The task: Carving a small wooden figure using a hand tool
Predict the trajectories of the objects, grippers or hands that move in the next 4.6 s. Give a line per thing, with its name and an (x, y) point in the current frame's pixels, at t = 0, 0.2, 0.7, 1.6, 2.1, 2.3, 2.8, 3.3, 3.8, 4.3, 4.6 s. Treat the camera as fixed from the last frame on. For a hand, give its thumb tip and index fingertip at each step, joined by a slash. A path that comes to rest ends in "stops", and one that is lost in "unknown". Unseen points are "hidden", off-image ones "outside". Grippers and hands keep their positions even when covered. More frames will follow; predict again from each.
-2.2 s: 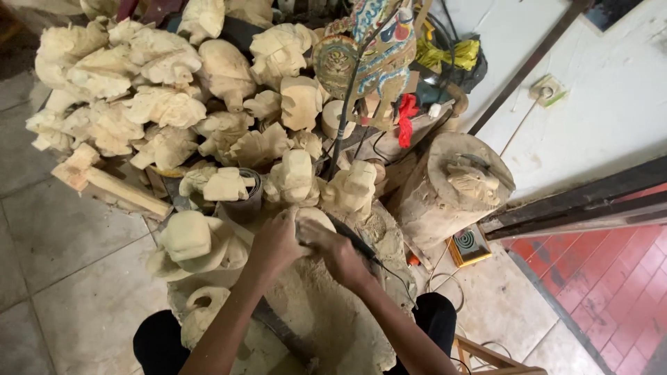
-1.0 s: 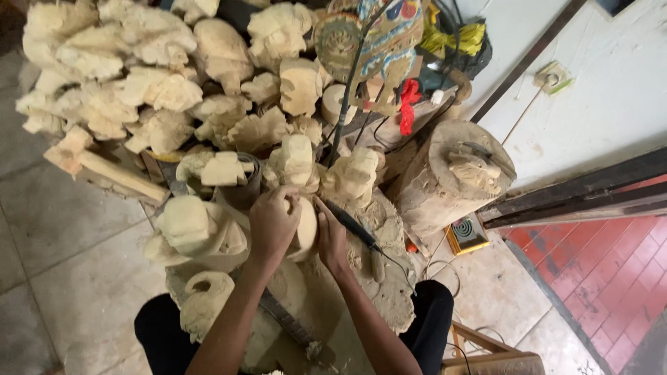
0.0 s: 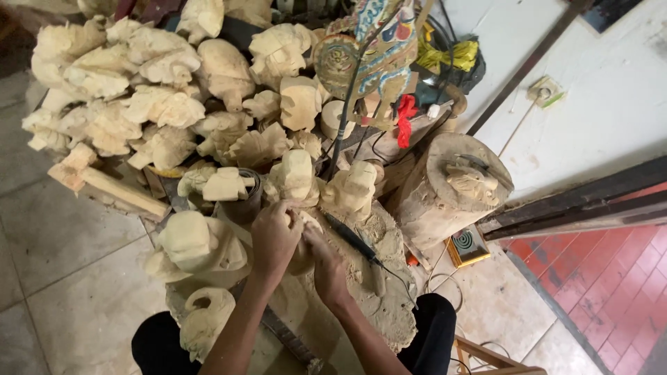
rounded pale wooden puppet head: (301, 237) (301, 240) (304, 241) (304, 238) (305, 238) (304, 244) (312, 246) (303, 249) (310, 245) (311, 244) (317, 239)
small folded piece of sandpaper: (310, 223) (311, 217) (316, 218) (312, 225) (310, 222) (323, 224) (321, 218) (301, 225) (301, 224) (296, 227) (293, 225)
left hand: (291, 213)/(296, 206) (290, 212)/(296, 207) (289, 214)/(295, 208) (296, 212)/(298, 207) (297, 213)/(300, 208) (290, 214)/(296, 206) (285, 227)/(289, 222) (288, 240)/(280, 218) (304, 234)/(293, 226) (297, 232)/(294, 219) (294, 235)/(291, 222)
right hand: (306, 238)/(304, 221) (313, 235)/(305, 222) (322, 230)/(311, 218) (312, 242)/(302, 230) (315, 240)/(305, 228) (331, 234)/(320, 222) (330, 220)/(329, 223) (318, 228)/(309, 225) (314, 256)/(336, 224) (303, 278)/(319, 223) (317, 261)/(329, 214)

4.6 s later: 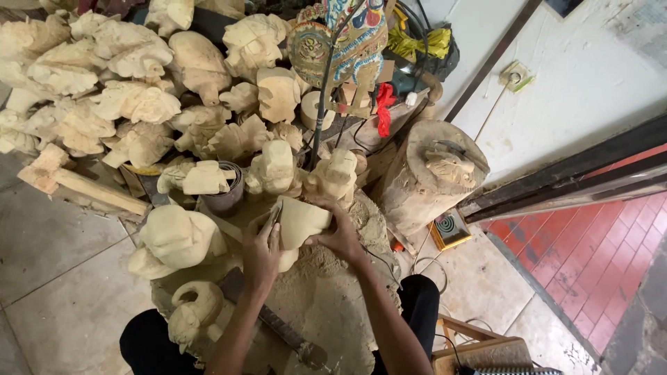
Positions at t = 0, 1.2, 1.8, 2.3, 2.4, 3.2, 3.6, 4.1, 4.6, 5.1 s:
small folded piece of sandpaper: (276, 214) (290, 206) (293, 210) (281, 206) (283, 210) (295, 206) (301, 210) (292, 201) (296, 199) (306, 205)
left hand: (277, 223)/(274, 211) (282, 225)/(291, 206) (290, 231)/(298, 211) (282, 228)/(285, 207) (286, 229)/(289, 208) (292, 224)/(299, 207) (297, 232)/(301, 215) (293, 222)/(299, 201) (289, 220)/(301, 198) (302, 225)/(312, 207)
right hand: (301, 247)/(311, 200) (290, 242)/(325, 193) (291, 240)/(321, 196) stops

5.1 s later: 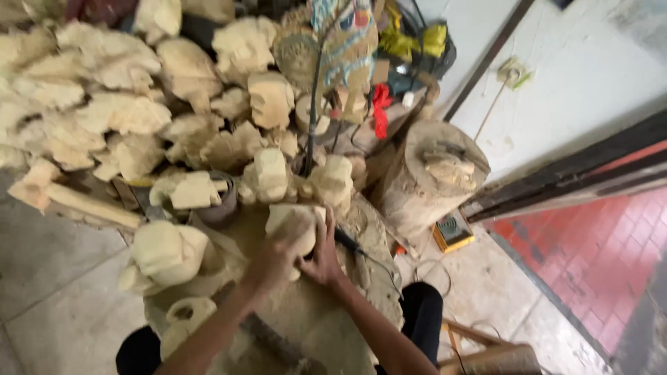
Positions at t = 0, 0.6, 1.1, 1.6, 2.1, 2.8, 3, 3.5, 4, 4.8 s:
small folded piece of sandpaper: (301, 217) (290, 207) (291, 222) (286, 220) (268, 220) (281, 217) (283, 216) (291, 219) (300, 225) (281, 220)
left hand: (297, 237)/(307, 219) (288, 228)/(297, 207) (289, 228)/(293, 210) (289, 241)/(295, 219) (268, 229)/(271, 222) (280, 235)/(286, 215) (279, 231)/(286, 212) (280, 238)/(291, 222) (297, 243)/(306, 226) (289, 242)/(293, 222)
right hand: (288, 255)/(315, 208) (286, 255)/(313, 210) (287, 255)/(314, 209) (286, 255)/(314, 210) (288, 255)/(315, 210) (282, 265)/(302, 200) (285, 254)/(299, 197) (282, 261)/(305, 201) (288, 257)/(308, 198) (290, 259)/(311, 205)

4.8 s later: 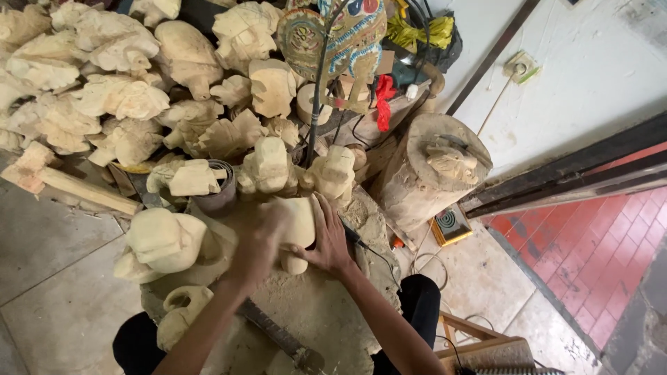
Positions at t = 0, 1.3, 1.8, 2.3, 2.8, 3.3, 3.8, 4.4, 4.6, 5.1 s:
small folded piece of sandpaper: (281, 211) (291, 201) (299, 209) (297, 202) (297, 209) (298, 207) (303, 212) (296, 205) stops
left hand: (289, 234)/(293, 214) (288, 217)/(292, 201) (290, 227)/(300, 212) (292, 221)/(300, 204) (288, 230)/(298, 213) (286, 226)/(298, 210) (294, 231)/(299, 215) (303, 245)/(298, 211) (290, 219)/(292, 202) (304, 242)/(295, 207)

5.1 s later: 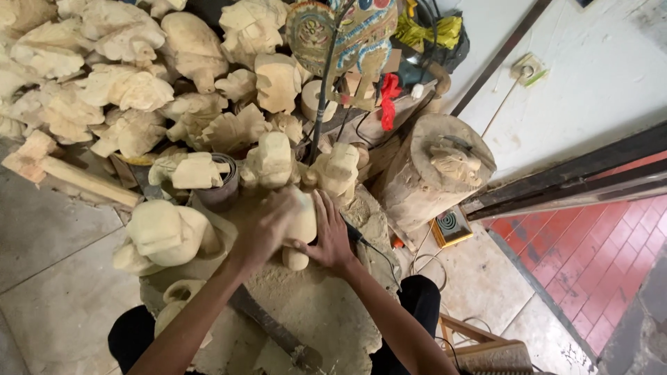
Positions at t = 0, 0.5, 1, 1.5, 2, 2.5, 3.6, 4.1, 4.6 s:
small folded piece of sandpaper: (296, 198) (305, 205) (302, 203) (300, 202) (305, 211) (302, 205) (301, 210) (296, 203) (275, 192)
left hand: (304, 239)/(296, 204) (293, 223)/(301, 209) (292, 222)/(298, 204) (288, 221)/(299, 205) (303, 234)/(306, 216) (295, 225)/(302, 208) (300, 238)/(301, 218) (296, 230)/(296, 211) (271, 202)/(275, 189)

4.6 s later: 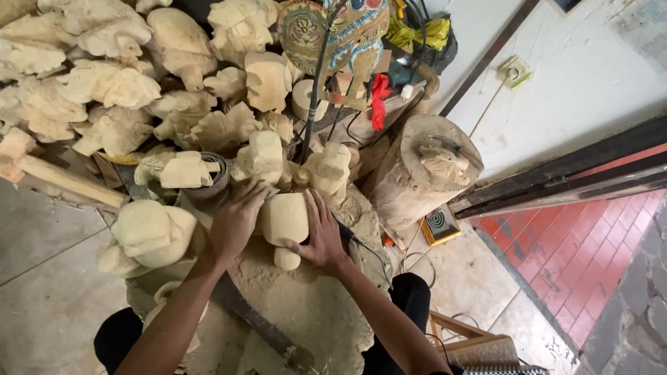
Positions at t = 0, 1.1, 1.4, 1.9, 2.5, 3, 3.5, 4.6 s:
small folded piece of sandpaper: (267, 192) (283, 216) (290, 200) (280, 208) (283, 216) (278, 213) (279, 215) (288, 202)
left hand: (262, 202)/(267, 188) (284, 242)/(279, 187) (293, 246)/(273, 193) (296, 249)/(274, 192) (293, 244)/(274, 194) (293, 246)/(275, 195) (296, 246)/(278, 197) (259, 241)/(257, 197)
right hand: (282, 245)/(304, 191) (282, 231)/(281, 227) (299, 210)/(291, 206) (293, 220)/(286, 218) (297, 224)/(295, 223) (288, 223)/(285, 221) (297, 203)/(289, 197) (284, 211)/(284, 199)

